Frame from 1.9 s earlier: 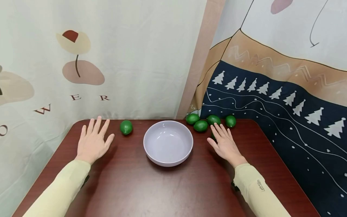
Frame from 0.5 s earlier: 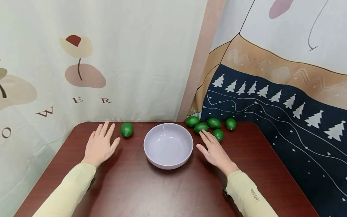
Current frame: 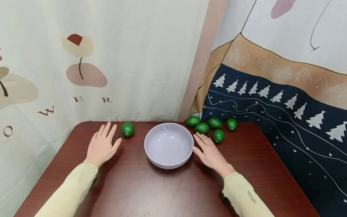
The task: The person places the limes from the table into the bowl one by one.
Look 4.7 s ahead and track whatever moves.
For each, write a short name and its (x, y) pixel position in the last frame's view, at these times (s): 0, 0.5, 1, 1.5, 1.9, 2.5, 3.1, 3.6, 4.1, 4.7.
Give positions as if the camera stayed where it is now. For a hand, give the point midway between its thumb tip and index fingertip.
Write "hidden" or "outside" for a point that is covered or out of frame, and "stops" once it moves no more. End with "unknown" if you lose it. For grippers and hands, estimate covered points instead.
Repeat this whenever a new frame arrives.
left hand: (113, 132) (115, 132) (117, 130) (119, 129) (120, 128) stops

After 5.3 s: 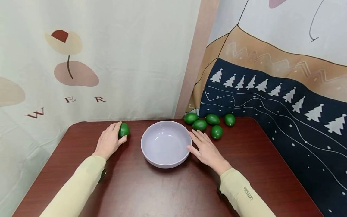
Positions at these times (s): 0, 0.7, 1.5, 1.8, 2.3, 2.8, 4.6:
green lime: (123, 130) (124, 129) (130, 127) (133, 127) (139, 127) (142, 127) (155, 138)
left hand: (118, 129) (119, 129) (126, 127) (129, 127) (134, 127) (138, 127) (151, 140)

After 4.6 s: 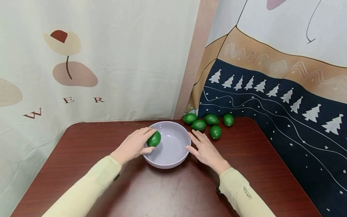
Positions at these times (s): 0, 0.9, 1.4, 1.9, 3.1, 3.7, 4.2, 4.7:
green lime: (154, 139) (156, 143) (156, 145) (156, 147) stops
left hand: (150, 140) (152, 144) (152, 146) (152, 147) (150, 142) (142, 137) (137, 134) (137, 136)

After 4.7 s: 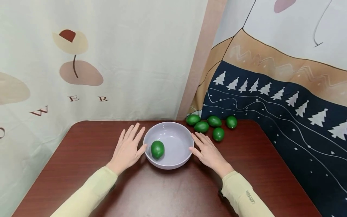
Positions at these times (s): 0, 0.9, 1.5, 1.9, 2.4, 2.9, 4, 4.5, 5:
right hand: (186, 142) (190, 142) (196, 144) (200, 143) (208, 138) (214, 135) (218, 133) unknown

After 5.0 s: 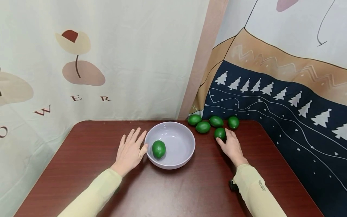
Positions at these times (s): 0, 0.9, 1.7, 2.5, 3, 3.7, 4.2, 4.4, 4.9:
green lime: (220, 134) (220, 134) (218, 136) (216, 134) (215, 134) (214, 134) (210, 134) (208, 135) (203, 136)
right hand: (218, 133) (216, 133) (215, 134) (212, 133) (212, 134) (210, 134) (206, 134) (205, 134) (200, 135)

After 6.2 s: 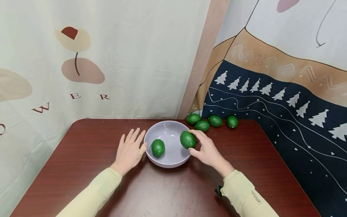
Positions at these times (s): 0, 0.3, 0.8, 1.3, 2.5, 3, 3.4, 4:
green lime: (188, 140) (185, 143) (180, 146) (178, 148) (174, 153) (172, 155) (171, 156) (169, 158)
right hand: (184, 140) (180, 143) (176, 146) (174, 147) (169, 152) (167, 153) (165, 155) (163, 155)

